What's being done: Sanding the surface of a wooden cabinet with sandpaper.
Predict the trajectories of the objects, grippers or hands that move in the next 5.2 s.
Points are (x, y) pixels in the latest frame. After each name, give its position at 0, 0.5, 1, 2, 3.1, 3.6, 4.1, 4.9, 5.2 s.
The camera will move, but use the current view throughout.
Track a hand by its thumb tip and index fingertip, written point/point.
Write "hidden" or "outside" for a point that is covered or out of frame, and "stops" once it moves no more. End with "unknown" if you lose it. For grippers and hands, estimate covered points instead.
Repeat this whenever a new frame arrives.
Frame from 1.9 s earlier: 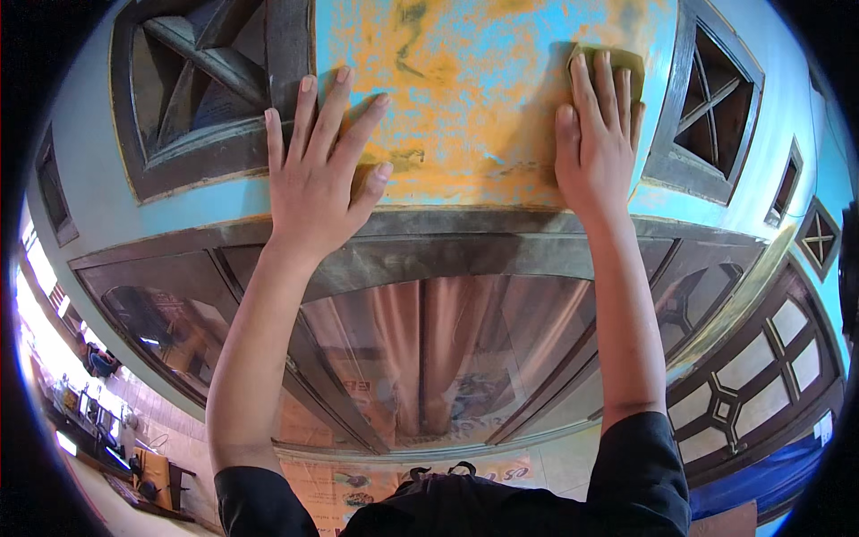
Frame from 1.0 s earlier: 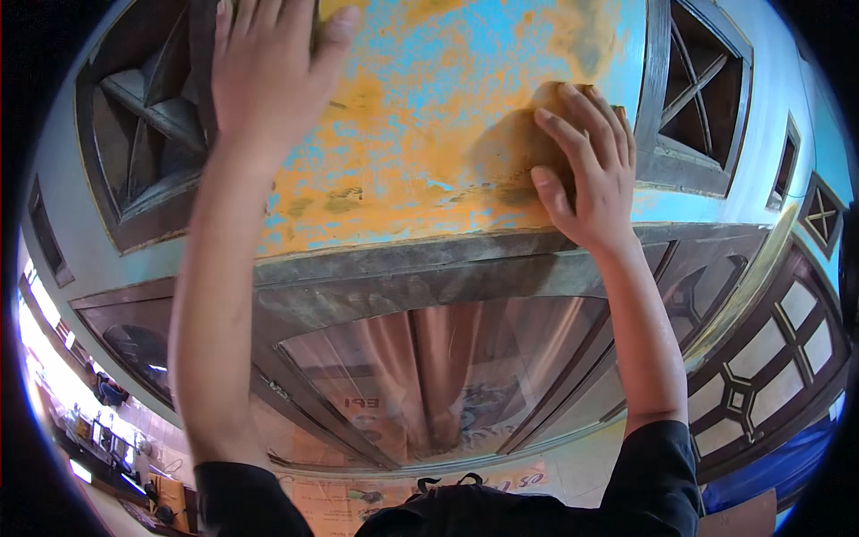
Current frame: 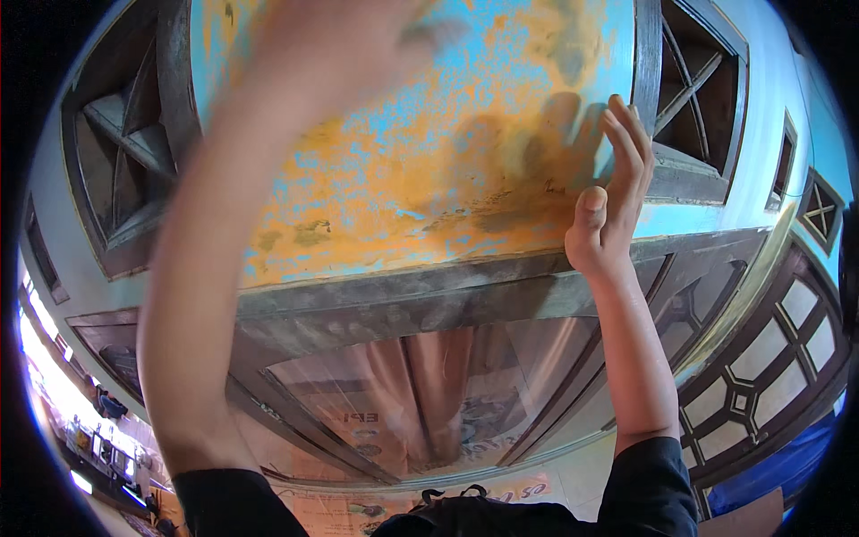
folded green sandpaper sheet: hidden hidden (411, 122) (201, 296) (183, 297) (220, 296) (240, 294) (306, 290) (322, 287)
left hand: outside outside (423, 199)/(466, 145) (238, 304)/(215, 269) (216, 306)/(188, 275) (258, 315)/(234, 274) (259, 315)/(230, 273) (319, 311)/(299, 269) (343, 316)/(329, 272)
right hand: (590, 193)/(603, 113) (577, 199)/(609, 112) (577, 190)/(614, 120) (547, 285)/(592, 234) stops

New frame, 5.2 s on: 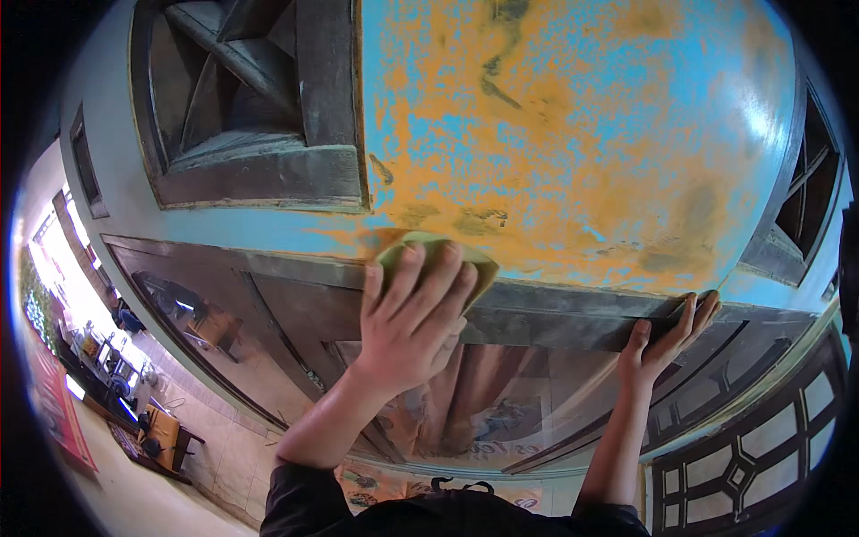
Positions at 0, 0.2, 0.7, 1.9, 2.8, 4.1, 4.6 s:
folded green sandpaper sheet: (435, 271) (464, 279) (540, 366) (610, 267) (516, 236) (512, 247) (578, 228)
left hand: (449, 308)/(449, 257) (467, 327)/(495, 300) (508, 402)/(517, 405) (427, 315)/(412, 268) (435, 327)/(417, 277) (440, 340)/(419, 282) (435, 339)/(419, 287)
right hand: (646, 321)/(698, 291) (647, 319)/(696, 292) (542, 459)/(562, 393) (528, 310)/(554, 261) (457, 323)/(457, 256) (434, 323)/(455, 262) (483, 301)/(532, 231)

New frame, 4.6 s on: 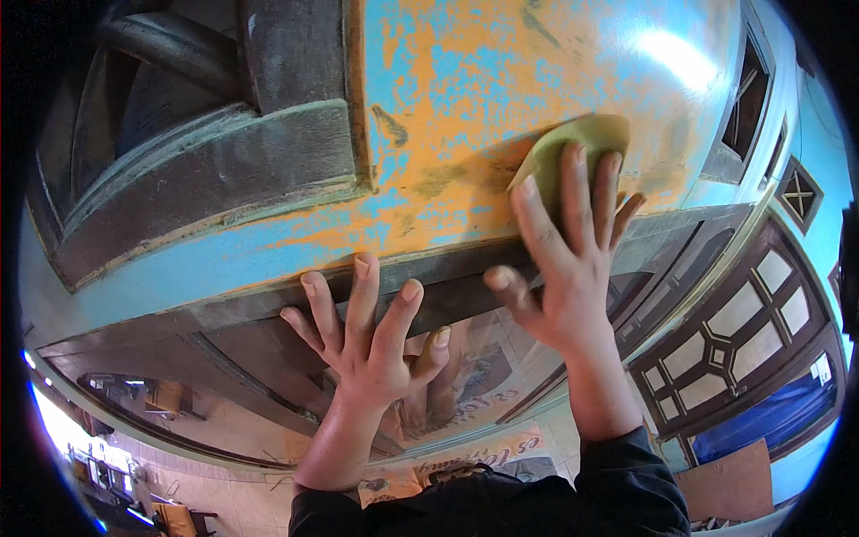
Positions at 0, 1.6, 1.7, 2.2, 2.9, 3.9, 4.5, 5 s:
folded green sandpaper sheet: (570, 168) (614, 206) (691, 196) (623, 204) (661, 200) (648, 89) (699, 30) (562, 70)
left hand: (440, 326)/(409, 275) (407, 304)/(361, 259) (404, 305)/(357, 259) (437, 299)/(402, 248) (485, 253)/(468, 192) (486, 262)/(473, 208) (482, 263)/(486, 210) (473, 263)/(479, 209)
right hand: (484, 268)/(520, 179) (577, 251)/(609, 197) (621, 218)/(658, 179) (580, 247)/(612, 194) (598, 235)/(618, 189) (597, 188)/(604, 103) (634, 72)/(648, 3) (551, 138)/(547, 43)

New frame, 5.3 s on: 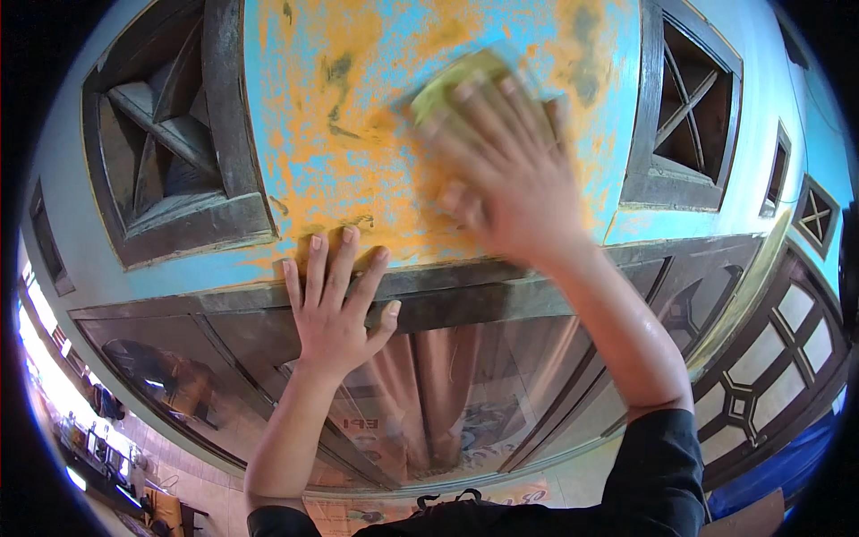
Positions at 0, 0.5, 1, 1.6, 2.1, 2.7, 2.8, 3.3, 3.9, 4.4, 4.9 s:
folded green sandpaper sheet: (470, 105) (466, 216) (479, 276) (502, 297) (314, 25) outside hidden hidden hidden (303, 263) (296, 278)
left hand: (390, 298)/(382, 248) (389, 231)/(370, 154) (466, 355)/(465, 272) (502, 334)/(505, 300) (376, 87)/(351, 11) outside outside outside (530, 22)/outside (358, 324)/(335, 263) (351, 322)/(302, 267)
right hand: (465, 178)/(452, 111) (482, 254)/(463, 217) (512, 309)/(516, 296) (513, 313)/(528, 268) (556, 197)/(571, 149) (547, 209)/(555, 163) (548, 210)/(554, 164) (547, 211)/(554, 166) (554, 229)/(563, 188) (568, 265)/(585, 220) (573, 275)/(602, 229)

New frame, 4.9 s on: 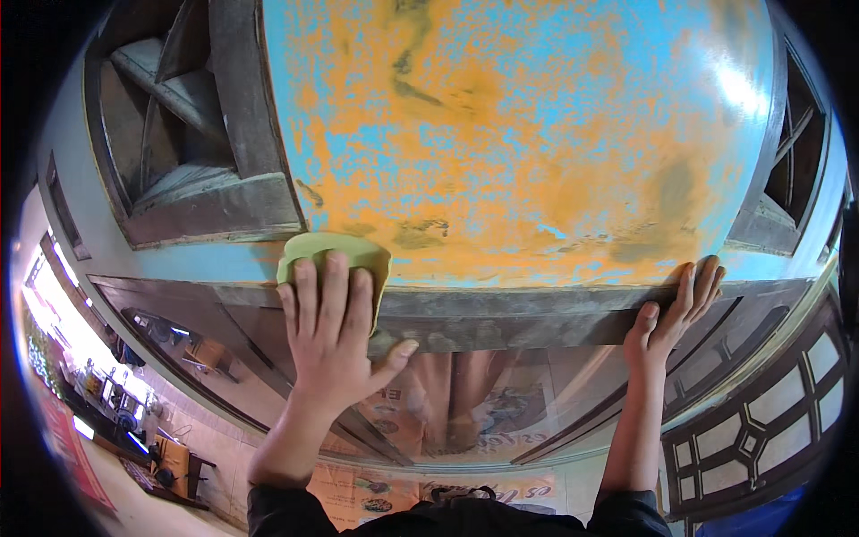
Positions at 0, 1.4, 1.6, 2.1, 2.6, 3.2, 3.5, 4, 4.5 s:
folded green sandpaper sheet: (334, 274) (284, 269) (243, 251) (323, 272) (399, 267) (428, 222) (428, 189) (431, 210) (333, 183)
left hand: (396, 331)/(342, 262) (350, 314)/(279, 250) (344, 304)/(275, 240) (397, 326)/(341, 257) (449, 316)/(398, 234) (499, 316)/(477, 223) (508, 302)/(486, 203) (482, 294)/(434, 192) (453, 283)/(390, 176)
right hand: (651, 306)/(689, 260) (638, 306)/(688, 268) (634, 308)/(685, 271) (622, 309)/(673, 275) (604, 312)/(642, 275) (592, 318)/(629, 283) (592, 318)/(627, 285) (593, 319)/(632, 283) (596, 320)/(640, 283)

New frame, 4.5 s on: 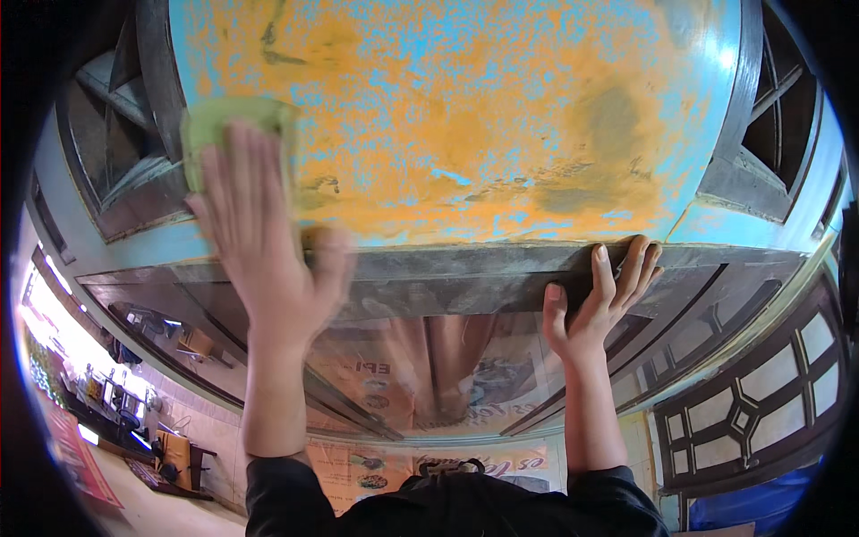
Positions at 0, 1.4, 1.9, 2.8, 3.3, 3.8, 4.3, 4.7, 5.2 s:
folded green sandpaper sheet: (242, 154) (250, 243) (348, 243) (477, 332) (433, 406) (639, 308) (531, 237) (533, 222) (538, 234)
left hand: (371, 243)/(298, 140) (351, 290)/(270, 224) (410, 296)/(328, 215) (449, 367)/(471, 363) (436, 411)/(437, 411) (346, 349)/(319, 292) (358, 282)/(329, 229) (351, 288)/(326, 237) (347, 294)/(320, 240)

